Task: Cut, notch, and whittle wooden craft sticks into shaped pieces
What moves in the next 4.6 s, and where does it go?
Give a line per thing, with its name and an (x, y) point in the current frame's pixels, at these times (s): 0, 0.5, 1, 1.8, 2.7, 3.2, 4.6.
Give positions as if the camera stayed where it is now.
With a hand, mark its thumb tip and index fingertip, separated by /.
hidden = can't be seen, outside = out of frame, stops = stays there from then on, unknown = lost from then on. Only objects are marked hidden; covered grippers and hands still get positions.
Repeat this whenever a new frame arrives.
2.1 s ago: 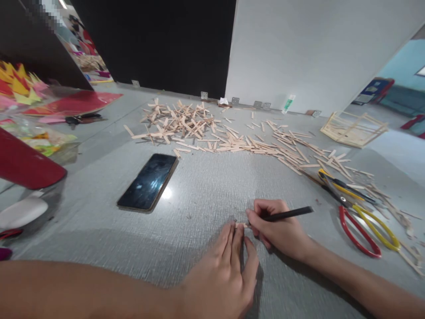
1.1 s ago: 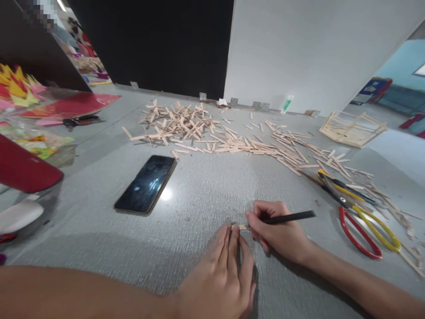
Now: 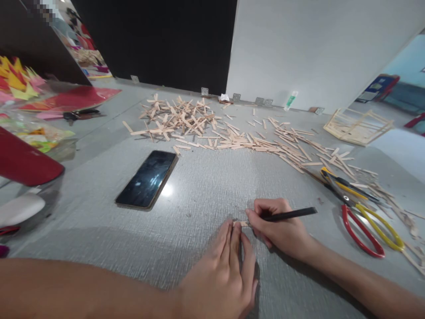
black pen: (284, 215) (283, 215) (283, 215) (293, 211) (266, 177) stops
marked wooden craft stick: (244, 224) (244, 224) (245, 225) (252, 238) (240, 236) (239, 228) (248, 231)
large yellow utility knife: (344, 183) (344, 183) (344, 183) (344, 183) (340, 182) (354, 161) (322, 237)
left hand: (257, 272)/(249, 237) (258, 274)/(250, 238) (257, 274)/(249, 237) (247, 266)/(255, 245) (246, 268)/(247, 250) (247, 271)/(246, 239) (243, 270)/(255, 239)
right hand: (243, 214)/(263, 229) (243, 215)/(264, 230) (245, 212)/(263, 230) (251, 201)/(264, 219) (346, 188)/(351, 183) (354, 170)/(359, 167) (261, 220)/(255, 231)

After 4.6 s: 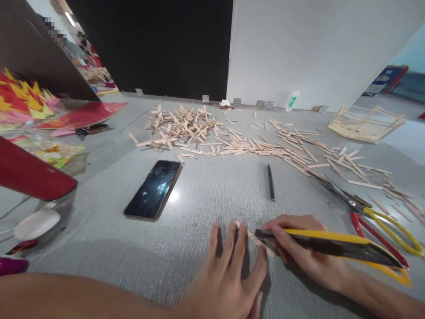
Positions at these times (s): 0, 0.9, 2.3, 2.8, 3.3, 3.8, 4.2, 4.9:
large yellow utility knife: (332, 246) (331, 261) (328, 251) (328, 249) (327, 248) (329, 261) (332, 265) (338, 260)
left hand: (252, 281)/(262, 248) (263, 294)/(267, 254) (262, 295)/(275, 258) (264, 298)/(277, 253) (263, 299)/(274, 252) (259, 294)/(270, 252) (263, 293)/(273, 254) (260, 295)/(268, 257)
right hand: (268, 228)/(262, 239) (266, 234)/(263, 246) (267, 231)/(265, 244) (266, 228)/(264, 241) (266, 228)/(265, 245) (256, 233)/(272, 250) (258, 234)/(275, 250) (262, 234)/(281, 253)

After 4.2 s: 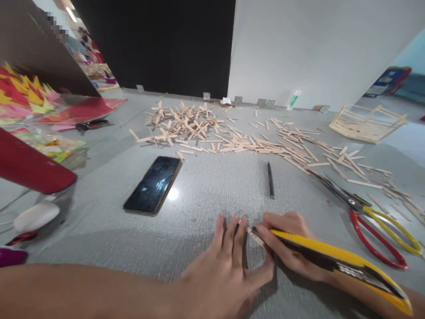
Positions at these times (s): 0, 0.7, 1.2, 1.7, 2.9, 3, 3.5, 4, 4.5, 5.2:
large yellow utility knife: (329, 258) (335, 253) (325, 243) hidden (314, 223) (328, 203) stops
slim gold craft knife: (359, 199) (359, 199) (359, 199) (359, 199) hidden hidden (351, 189) (362, 171) (292, 253) (301, 238)
left hand: (260, 287)/(270, 250) (256, 289)/(266, 252) (257, 293)/(268, 253) (256, 290)/(266, 252) (238, 252)/(256, 233) (233, 245)/(250, 229) (229, 227)/(239, 238) (248, 236)/(247, 251) (252, 239)/(246, 251) (251, 235)/(245, 248)

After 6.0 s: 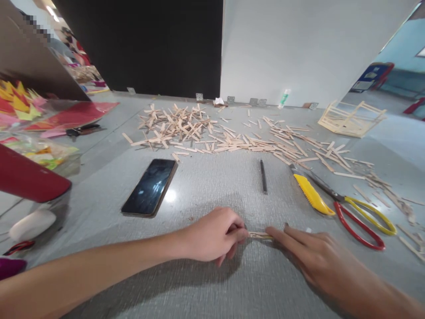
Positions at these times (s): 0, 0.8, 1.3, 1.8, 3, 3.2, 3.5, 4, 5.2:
marked wooden craft stick: (254, 235) (254, 235) (254, 232) (253, 226) (249, 222) (248, 222) (245, 220) (250, 218) (251, 221)
slim gold craft knife: (268, 237) (264, 239) (262, 237) (261, 227) (272, 231) (267, 233) (256, 239) stops
left hand: (248, 234)/(237, 252) (248, 237)/(233, 254) (253, 236)/(235, 257) (250, 231)/(236, 254) (243, 221)/(236, 244) (243, 220)/(235, 244) (243, 218)/(232, 242) (242, 220)/(236, 244) (242, 226)/(236, 246)
right hand: (304, 247)/(267, 231) (298, 249)/(280, 245) (292, 239)/(280, 243) (280, 228)/(271, 235) (283, 238)/(281, 247) (269, 238)/(283, 252) (258, 247)/(258, 263) (257, 240)/(262, 256) (250, 246)/(249, 263)

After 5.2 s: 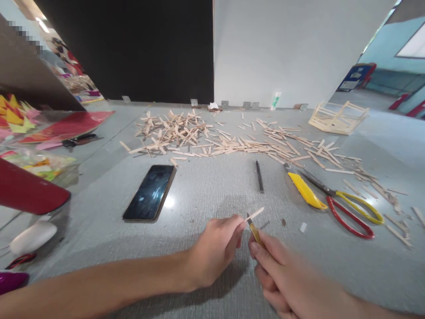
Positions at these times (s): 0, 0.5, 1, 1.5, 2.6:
marked wooden craft stick: (249, 218) (249, 211) (246, 202) stops
slim gold craft knife: (256, 236) (271, 221) (260, 219) (265, 218) (258, 222)
left hand: (241, 223)/(236, 243) (243, 216)/(242, 234) (248, 219)/(245, 241) (241, 213)/(241, 231) (244, 219)/(240, 237)
right hand: (250, 242)/(249, 259) (263, 222)/(273, 233) (259, 226)/(258, 241) (269, 216)/(264, 230) (251, 233)/(264, 244)

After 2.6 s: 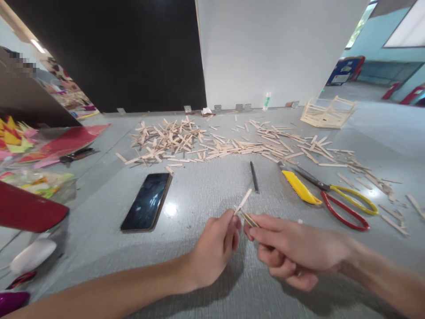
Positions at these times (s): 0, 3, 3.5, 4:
slim gold craft knife: (252, 222) (255, 221) (257, 213) hidden
right hand: (246, 234)/(258, 244) (252, 238)/(253, 250) (263, 227)/(257, 231) unknown

